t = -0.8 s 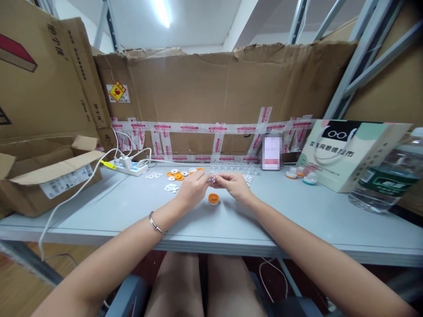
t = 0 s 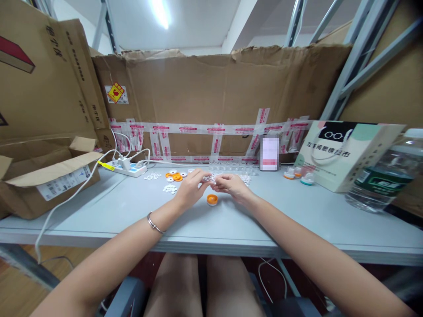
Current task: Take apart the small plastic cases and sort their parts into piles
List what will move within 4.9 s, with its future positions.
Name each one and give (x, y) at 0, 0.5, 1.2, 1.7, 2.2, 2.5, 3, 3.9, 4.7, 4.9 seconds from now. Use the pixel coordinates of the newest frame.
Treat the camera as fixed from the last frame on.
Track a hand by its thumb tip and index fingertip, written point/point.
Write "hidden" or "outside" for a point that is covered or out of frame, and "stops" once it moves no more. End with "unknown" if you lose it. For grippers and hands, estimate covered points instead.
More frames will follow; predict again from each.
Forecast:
orange round cap: (212, 200) (212, 200) (212, 200) (212, 200) (212, 200) (212, 199) (210, 197) (198, 185) stops
small white plastic insert: (212, 180) (204, 177) (225, 167) (244, 176) hidden hidden hidden hidden hidden hidden
left hand: (210, 181)/(211, 178) (209, 180)/(209, 176) (211, 181)/(209, 176) (206, 180)/(209, 180) (208, 194)/(211, 193) (215, 208)/(210, 199) (213, 202)/(209, 197) (200, 187)/(198, 183) (210, 201)/(212, 201) (210, 200)/(212, 202)
right hand: (213, 179)/(213, 183) (220, 173)/(221, 176) (225, 167)/(224, 167) (242, 177)/(242, 176) (220, 191)/(220, 188) (216, 211)/(213, 198) (213, 207)/(212, 200) stops

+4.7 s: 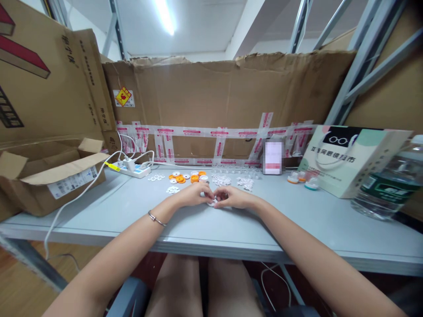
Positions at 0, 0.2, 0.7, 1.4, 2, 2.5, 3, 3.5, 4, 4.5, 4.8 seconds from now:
left hand: (213, 203)/(215, 203) (213, 202)/(215, 204) (213, 204)/(217, 207) (215, 198)/(215, 200) (171, 188)/(172, 192) (195, 190)/(196, 193) (208, 203)/(210, 203) (209, 203)/(208, 201) (189, 185)/(191, 186) (176, 187)/(178, 191) (203, 195)/(205, 196)

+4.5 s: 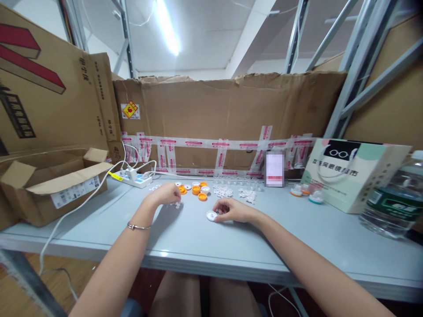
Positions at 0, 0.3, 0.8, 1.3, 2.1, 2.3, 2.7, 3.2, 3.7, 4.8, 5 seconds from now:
white round case base: (211, 216) (211, 214) (213, 214) (214, 213) (215, 214) (215, 213) (213, 213) (211, 213) (210, 211) (172, 190) (173, 192)
left hand: (177, 199)/(179, 203) (205, 208)/(207, 209) (212, 212)/(208, 211) (211, 211)/(206, 212) (211, 211)/(207, 213) (211, 211)/(206, 213) (210, 209)/(206, 211) (152, 198)/(152, 201) (157, 195)/(156, 198) (165, 188)/(168, 190) (169, 190)/(171, 193)
right hand: (215, 222)/(214, 215) (213, 220)/(214, 214) (212, 218)/(216, 214) (213, 217)/(216, 214) (214, 217)/(217, 213) (213, 217)/(217, 214) (211, 218)/(216, 214) (211, 218)/(214, 214) (212, 215)/(213, 210) (216, 197)/(217, 199) (217, 197)/(217, 199)

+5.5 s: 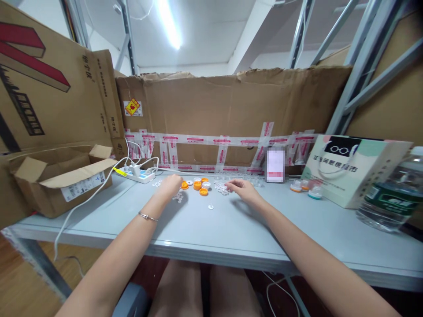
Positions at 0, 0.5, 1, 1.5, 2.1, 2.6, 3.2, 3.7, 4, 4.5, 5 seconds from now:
small white flat disc: (211, 207) (212, 206) (204, 195) (161, 184) (160, 183) hidden hidden hidden hidden hidden hidden
teal round case base: (315, 196) hidden hidden hidden (289, 206) (232, 216) hidden hidden hidden hidden hidden
white round cap: (315, 194) hidden hidden hidden hidden (232, 211) (223, 208) (216, 206) stops
clear plastic dome: hidden hidden hidden hidden hidden (233, 203) (219, 194) (217, 199) (217, 198) (216, 193) (246, 175)
left hand: (180, 184)/(181, 187) (210, 206)/(211, 204) (201, 197)/(203, 200) (159, 185)/(161, 186) (157, 184)/(158, 184) (206, 214)/(205, 204) (224, 212)/(213, 204) (220, 215)/(215, 207) (221, 214)/(216, 207) (219, 214)/(219, 201) (218, 214)/(219, 199)
right hand: (227, 183)/(226, 187) (301, 179)/(315, 172) (305, 188)/(320, 183) (298, 191)/(307, 184) (283, 201)/(288, 196) (225, 215)/(233, 205) (210, 202)/(220, 197) (216, 208)/(217, 200) (214, 203)/(215, 199) (215, 202)/(214, 189) (243, 174)/(243, 170)

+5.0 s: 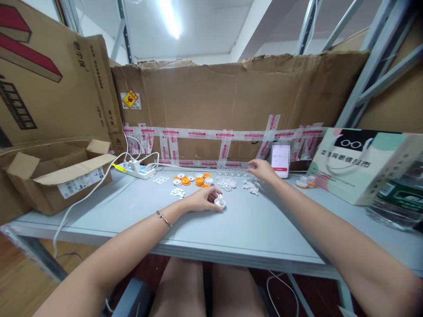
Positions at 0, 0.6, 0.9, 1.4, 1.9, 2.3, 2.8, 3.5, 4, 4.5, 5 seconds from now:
small white plastic insert: (220, 198) (220, 197) (221, 198) (227, 181) (224, 180) (222, 181) (225, 185) (225, 176) (220, 177) (216, 173) (222, 178)
left hand: (223, 212)/(223, 196) (223, 212)/(223, 197) (225, 211)/(221, 202) (227, 215)/(224, 199) (227, 185)/(230, 182) (226, 186)/(226, 182) (223, 188)/(226, 187) (223, 180)/(226, 178) (221, 180)/(221, 176) (218, 174)/(220, 172) (222, 178)/(222, 178)
right hand: (247, 169)/(247, 165) (237, 172)/(239, 169) (219, 203)/(217, 200) (228, 181)/(222, 174) (227, 182)/(229, 183) (226, 182)/(226, 182) (225, 183)/(222, 185) (224, 175)/(224, 176) (221, 180)/(222, 181) (234, 181)/(234, 181) (225, 176)/(223, 178)

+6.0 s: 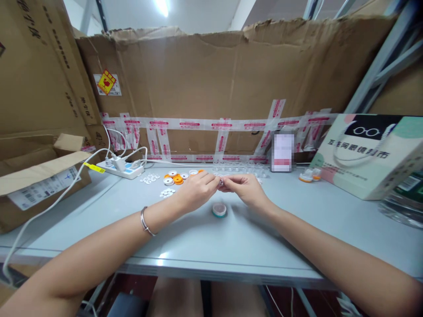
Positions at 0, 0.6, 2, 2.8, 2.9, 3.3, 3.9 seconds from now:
white round cap: (219, 209) (219, 209) (219, 209) (220, 208) (219, 207) (217, 201) (187, 182)
small white plastic insert: (221, 182) (220, 183) (255, 180) hidden hidden hidden hidden
left hand: (218, 184)/(216, 186) (217, 183)/(218, 180) (215, 191)/(219, 195) (221, 218)/(218, 207) (221, 216)/(217, 206) (220, 207)/(219, 200) (184, 181)/(186, 181)
right hand: (220, 180)/(216, 181) (222, 181)/(222, 183) (255, 181)/(256, 181) (221, 220)/(221, 208) (221, 219)/(222, 209) (221, 217)/(222, 208) (221, 219)/(217, 208)

